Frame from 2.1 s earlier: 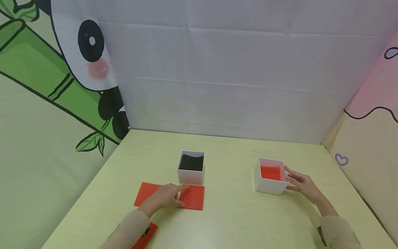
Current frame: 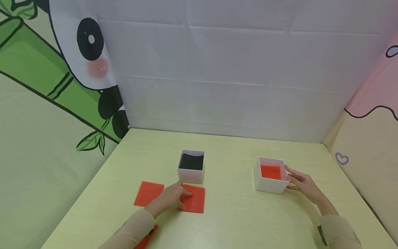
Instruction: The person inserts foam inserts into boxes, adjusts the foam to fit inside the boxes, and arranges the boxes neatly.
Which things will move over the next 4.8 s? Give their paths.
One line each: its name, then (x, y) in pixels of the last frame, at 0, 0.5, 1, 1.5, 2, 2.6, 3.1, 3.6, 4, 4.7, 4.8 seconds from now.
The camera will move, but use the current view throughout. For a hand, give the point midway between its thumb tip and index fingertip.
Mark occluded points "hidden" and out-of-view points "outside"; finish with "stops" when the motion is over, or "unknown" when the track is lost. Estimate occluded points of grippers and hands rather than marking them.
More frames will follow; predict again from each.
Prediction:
red foam square: (193, 199) (200, 198) (207, 196) (218, 193) (232, 188) (242, 178) (252, 167) (262, 165) (269, 167) (272, 170) (272, 171)
left hand: (185, 200) (190, 195) (199, 192) (209, 188) (222, 183) (231, 174) (240, 164) (250, 161) (257, 162) (261, 167) (261, 168)

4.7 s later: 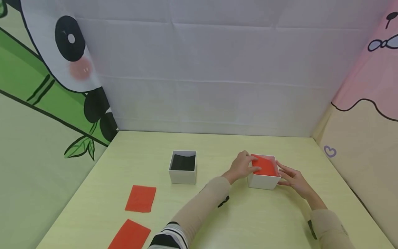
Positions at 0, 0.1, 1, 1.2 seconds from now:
left hand: (253, 164) (253, 164) (258, 172) (260, 172)

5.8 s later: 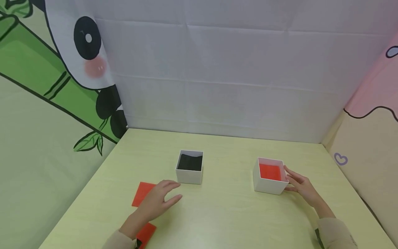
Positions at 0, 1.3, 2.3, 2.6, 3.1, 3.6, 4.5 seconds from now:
red foam square: (143, 192) (143, 192) (151, 193) (151, 192) (151, 191) (152, 192) (174, 199)
left hand: (176, 190) (150, 191) (148, 193) (148, 191) (146, 186) (148, 185) (170, 192)

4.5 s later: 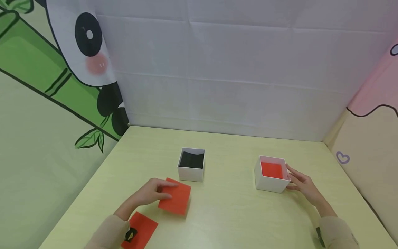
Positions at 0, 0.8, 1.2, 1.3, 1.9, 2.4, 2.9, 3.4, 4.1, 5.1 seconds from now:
red foam square: (175, 196) (195, 201) (203, 201) (206, 199) (221, 198) (233, 194) (243, 183) (251, 174) (265, 167) (274, 167)
left hand: (170, 190) (187, 191) (195, 191) (198, 190) (212, 189) (223, 184) (231, 175) (240, 167) (253, 160) (261, 161)

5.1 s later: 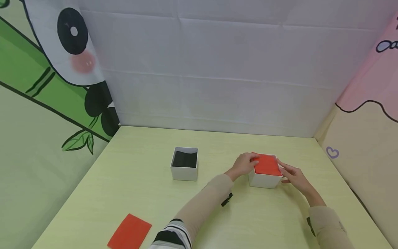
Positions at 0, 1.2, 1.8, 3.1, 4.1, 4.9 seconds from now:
left hand: (253, 159) (260, 172) (269, 174) (264, 165) (265, 165) (256, 172)

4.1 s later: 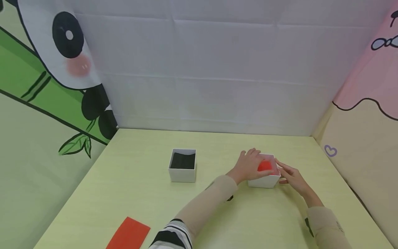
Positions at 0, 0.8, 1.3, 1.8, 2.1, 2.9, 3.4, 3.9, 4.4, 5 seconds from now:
red foam square: (128, 234) (128, 234) (128, 234) (128, 234) (128, 234) (128, 234) (128, 234) (128, 234) (128, 234) outside
left hand: (264, 165) (254, 172) (244, 179) (231, 186) (222, 191) (182, 201) (161, 213) (140, 223) (127, 231) (124, 233)

